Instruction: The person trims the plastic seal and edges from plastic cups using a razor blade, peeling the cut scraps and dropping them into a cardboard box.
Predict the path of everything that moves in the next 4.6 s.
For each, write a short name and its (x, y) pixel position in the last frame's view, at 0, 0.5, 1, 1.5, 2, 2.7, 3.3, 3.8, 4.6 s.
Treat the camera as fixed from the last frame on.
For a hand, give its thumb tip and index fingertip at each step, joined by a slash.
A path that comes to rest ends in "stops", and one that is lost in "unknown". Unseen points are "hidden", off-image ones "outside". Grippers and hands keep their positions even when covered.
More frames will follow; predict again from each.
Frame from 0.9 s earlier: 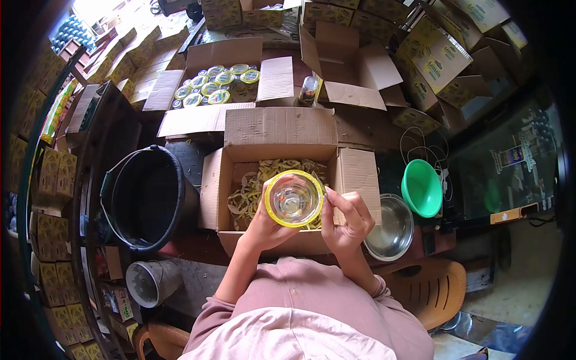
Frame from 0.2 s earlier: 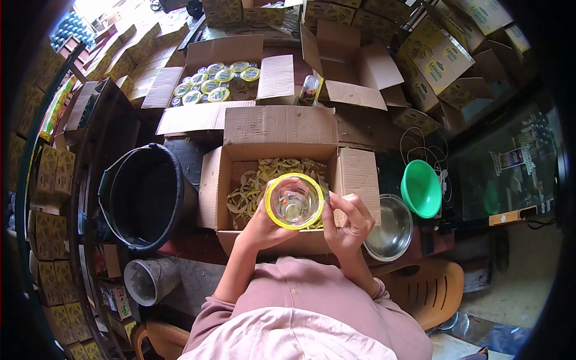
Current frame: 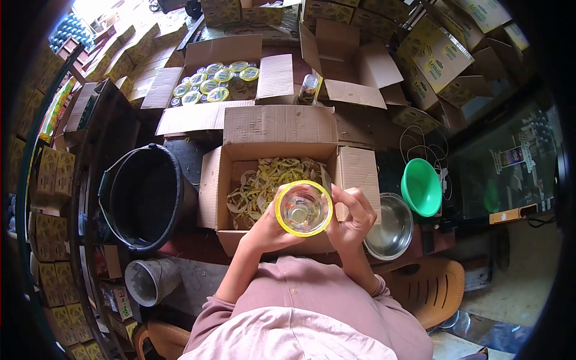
clear plastic cup with yellow rim: (303, 209) (293, 201) (301, 208) (291, 207) (238, 203) (270, 220) (289, 234) (268, 220) (146, 198)
metal razor blade: (328, 188) (327, 197) (329, 190) (316, 205) (308, 213) (395, 218) hidden hidden hidden
left hand: (308, 232)/(304, 187) (304, 224)/(295, 180) (307, 233)/(303, 189) (300, 227)/(284, 185) (259, 218)/(230, 183) (276, 228)/(261, 195) (274, 232)/(286, 205) (256, 218)/(260, 194) (139, 207)/(142, 189)
right hand: (329, 197)/(331, 187) (325, 210)/(330, 200) (330, 202)/(333, 190) (319, 197)/(321, 176) (318, 223)/(323, 192) (385, 223)/(391, 216) (365, 217)/(371, 211) (376, 220)/(384, 213) (243, 211)/(262, 182)

